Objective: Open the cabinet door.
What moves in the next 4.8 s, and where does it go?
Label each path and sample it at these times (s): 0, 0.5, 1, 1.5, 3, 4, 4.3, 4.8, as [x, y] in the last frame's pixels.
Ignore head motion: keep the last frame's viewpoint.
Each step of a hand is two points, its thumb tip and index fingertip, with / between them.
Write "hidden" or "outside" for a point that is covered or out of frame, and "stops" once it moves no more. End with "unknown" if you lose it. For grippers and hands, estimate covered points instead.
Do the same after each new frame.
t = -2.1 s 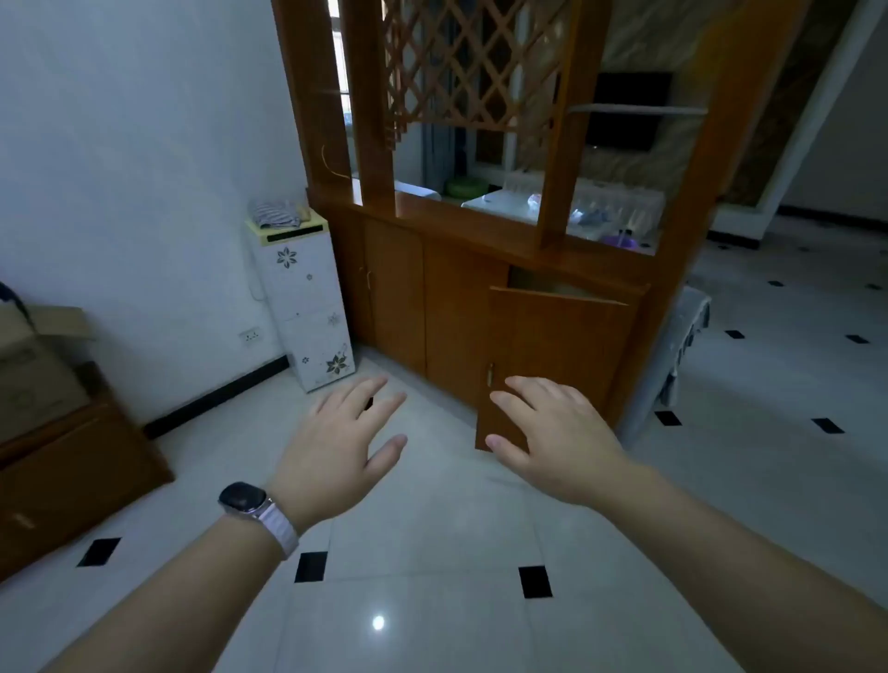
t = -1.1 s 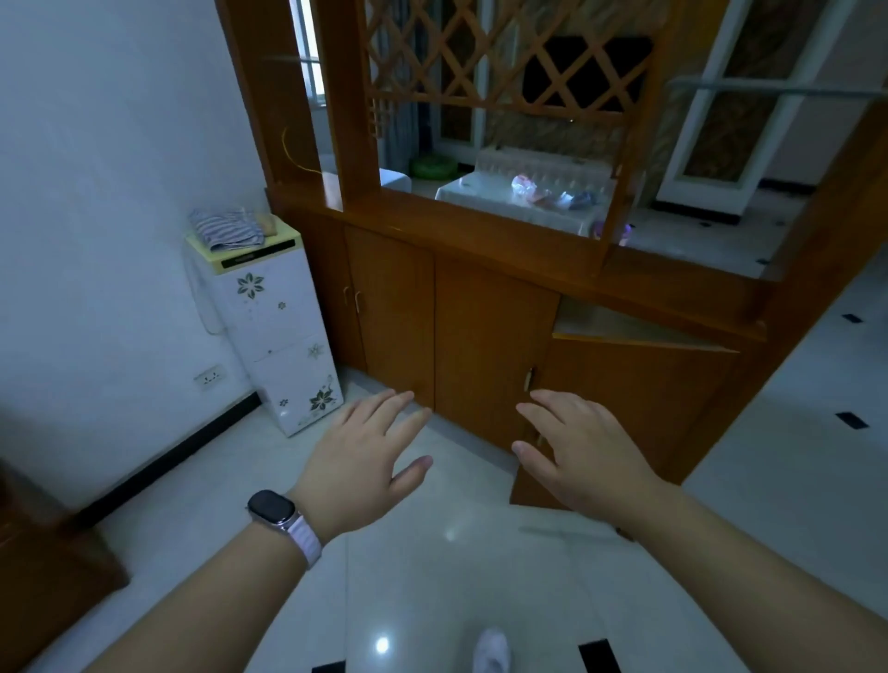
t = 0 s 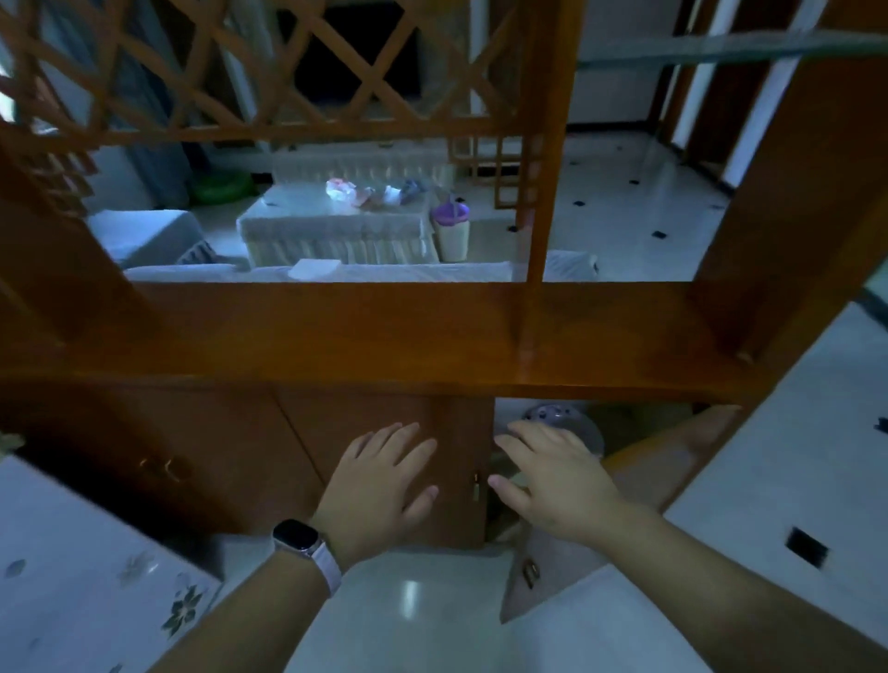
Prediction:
wooden cabinet door: [409, 465] [409, 465] [409, 465] [395, 474] [356, 518] [271, 536] [274, 520] [274, 520]
left hand: [432, 490]/[429, 447] [402, 422]/[415, 389] [412, 396]/[425, 366] [412, 400]/[424, 367] [346, 534]/[344, 505] [186, 626]/[210, 563] [232, 586]/[256, 530] [406, 549]/[424, 500]
right hand: [491, 475]/[498, 441] [452, 434]/[475, 417] [466, 413]/[484, 403] [463, 416]/[477, 405] [358, 607]/[365, 569] [190, 662]/[208, 602] [256, 613]/[280, 568] [475, 535]/[493, 501]

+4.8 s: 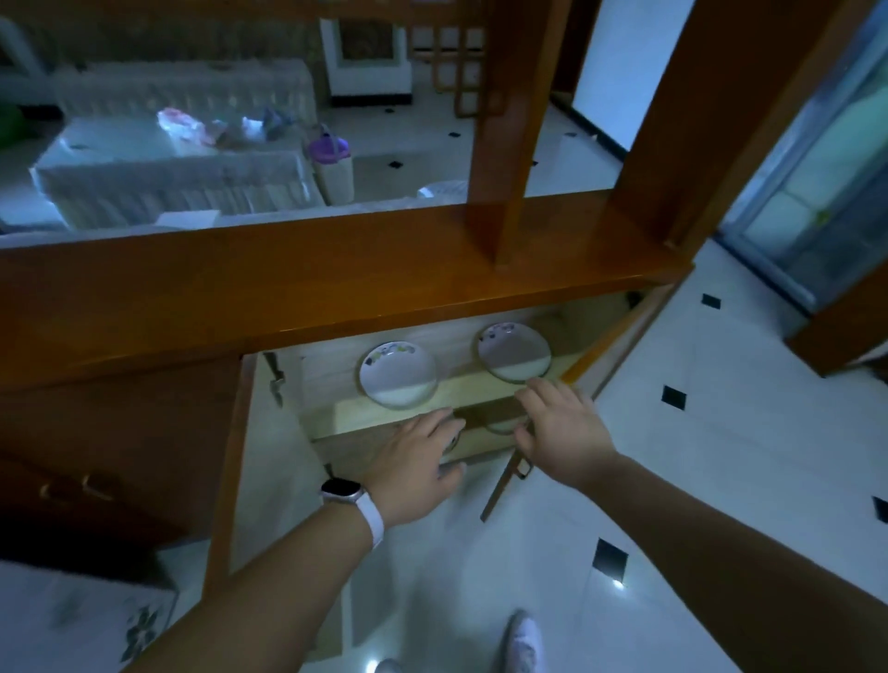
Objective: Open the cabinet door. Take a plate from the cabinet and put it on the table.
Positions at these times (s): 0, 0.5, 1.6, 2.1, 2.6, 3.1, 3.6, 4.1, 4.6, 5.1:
wooden cabinet door: [576, 386] [582, 386] [643, 409] [666, 417] stops
white plate with cartoon rim: [398, 375] [398, 375] [398, 375] [398, 375] [398, 375] [398, 375] [398, 375] [400, 377] [401, 372] [431, 375]
left hand: [464, 459]/[463, 414] [566, 430]/[563, 385] [753, 476]/[786, 443] [631, 455]/[635, 418] [518, 427]/[507, 401] [455, 429]/[448, 409] [409, 420]/[395, 405] [385, 399]/[376, 390] [376, 393]/[373, 375] [407, 398]/[403, 378]
right hand: [519, 430]/[523, 399] [576, 411]/[564, 377] [791, 470]/[786, 442] [744, 466]/[738, 436] [601, 428]/[596, 407] [505, 424]/[500, 406] [447, 402]/[446, 385] [428, 372]/[434, 369] [437, 375]/[430, 371] [466, 379]/[459, 368]

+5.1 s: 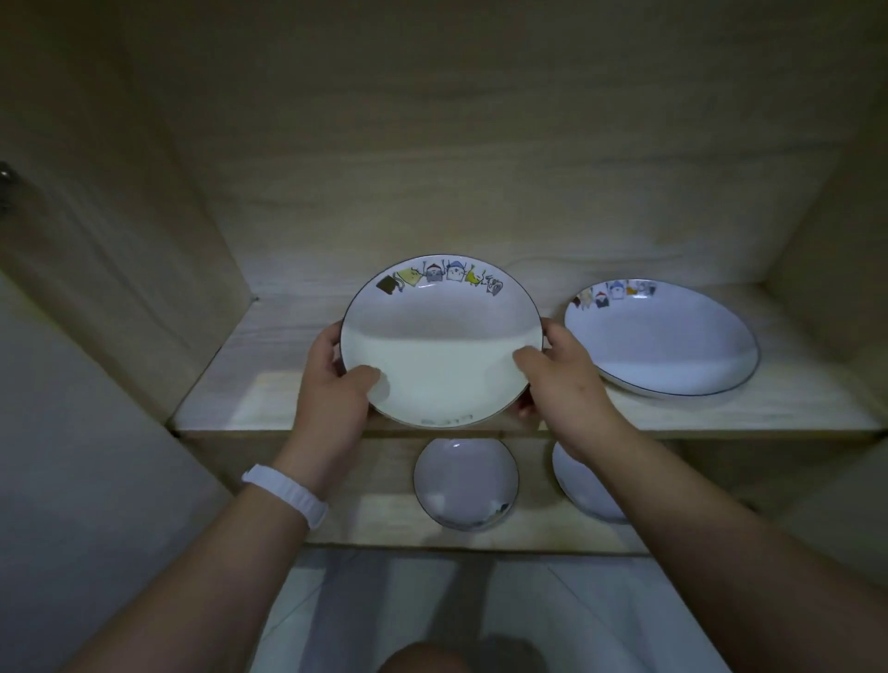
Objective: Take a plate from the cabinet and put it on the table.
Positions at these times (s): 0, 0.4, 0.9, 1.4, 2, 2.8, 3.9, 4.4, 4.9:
white plate with cartoon rim: [441, 340] [483, 362] hidden hidden hidden hidden hidden hidden hidden
left hand: [371, 375]/[363, 324] [385, 398]/[376, 295] unknown
right hand: [519, 356]/[506, 330] [585, 400]/[581, 328] unknown

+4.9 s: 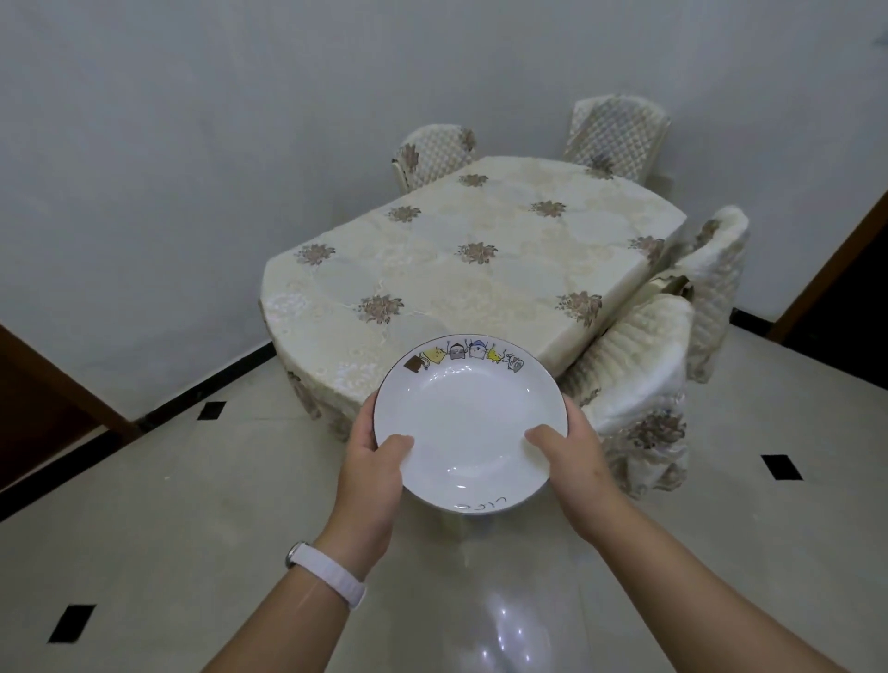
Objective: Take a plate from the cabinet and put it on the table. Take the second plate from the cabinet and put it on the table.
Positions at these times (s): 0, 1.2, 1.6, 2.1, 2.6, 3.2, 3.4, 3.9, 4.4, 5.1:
white plate with cartoon rim: [470, 423] [481, 262] [507, 276] [519, 303] [515, 310] [514, 306] [514, 306] [514, 306] [514, 306] hidden
left hand: [409, 443]/[405, 385] [443, 265]/[451, 241] [471, 277]/[484, 252] [485, 302]/[495, 285] [483, 309]/[491, 294] [471, 279]/[473, 269] [472, 276]/[480, 260] [489, 298]/[508, 284] [578, 390]/[604, 378] outside
right hand: [530, 436]/[522, 397] [506, 280]/[521, 263] [531, 293]/[545, 283] [544, 318]/[558, 310] [542, 325]/[553, 320] [555, 313]/[564, 309] [547, 303]/[555, 299] [541, 320]/[562, 317] [641, 431]/[672, 431] outside

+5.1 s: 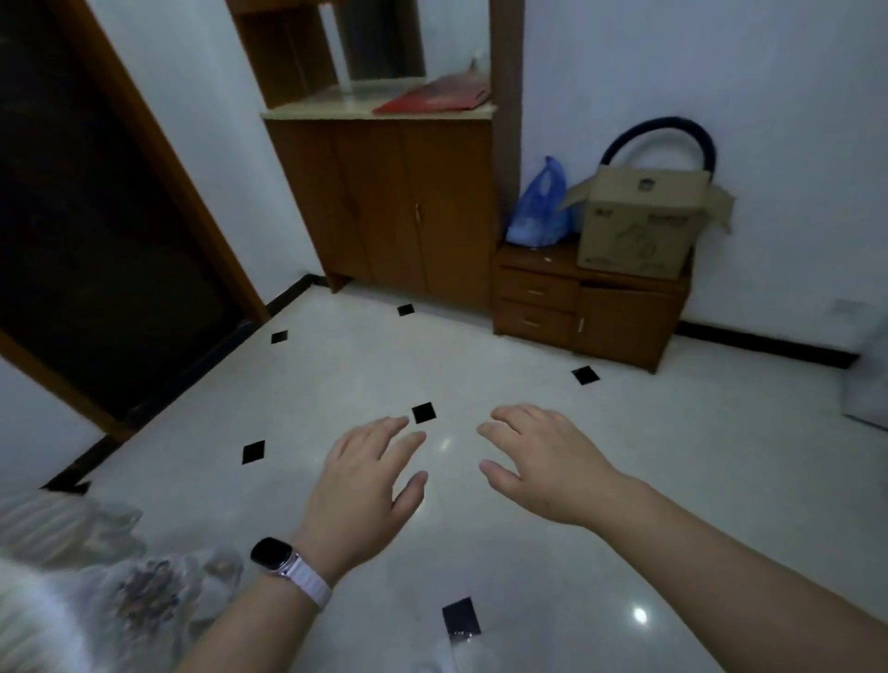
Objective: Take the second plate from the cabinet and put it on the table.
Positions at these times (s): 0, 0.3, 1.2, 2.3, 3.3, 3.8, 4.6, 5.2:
left hand: [419, 475]/[416, 443] [490, 415]/[489, 391] [597, 302]/[607, 289] outside outside outside outside outside
right hand: [482, 463]/[481, 428] [548, 419]/[551, 395] [655, 307]/[674, 301] outside outside outside outside outside

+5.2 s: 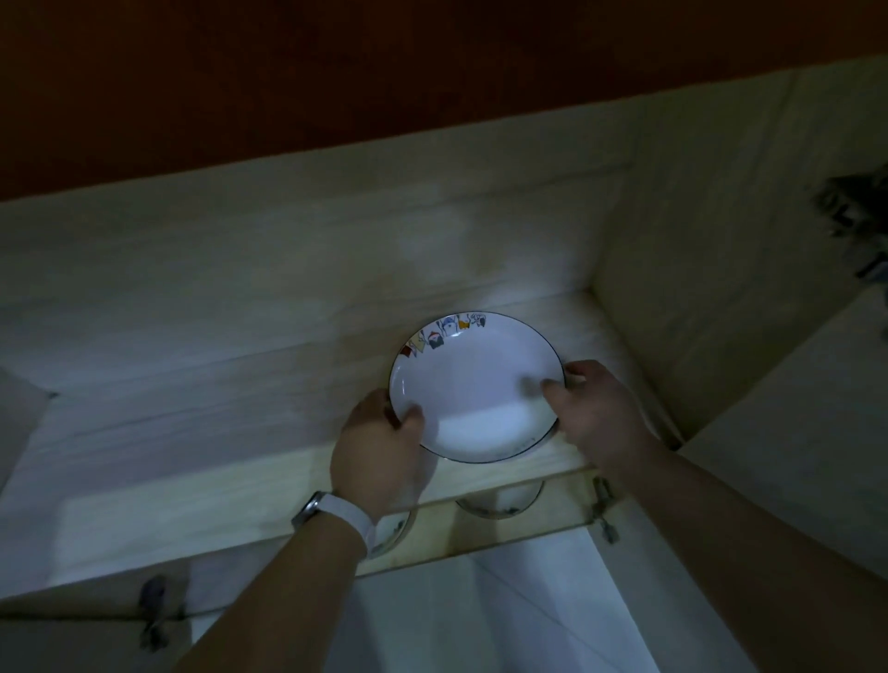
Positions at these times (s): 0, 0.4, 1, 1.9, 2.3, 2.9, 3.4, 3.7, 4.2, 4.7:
white plate with cartoon rim: [477, 386] [477, 388] [457, 476] hidden hidden hidden hidden hidden hidden hidden
left hand: [415, 405]/[407, 410] [404, 415]/[393, 403] [360, 548]/[347, 498] unknown
right hand: [541, 377]/[551, 383] [533, 400]/[544, 386] [568, 488]/[538, 448] unknown

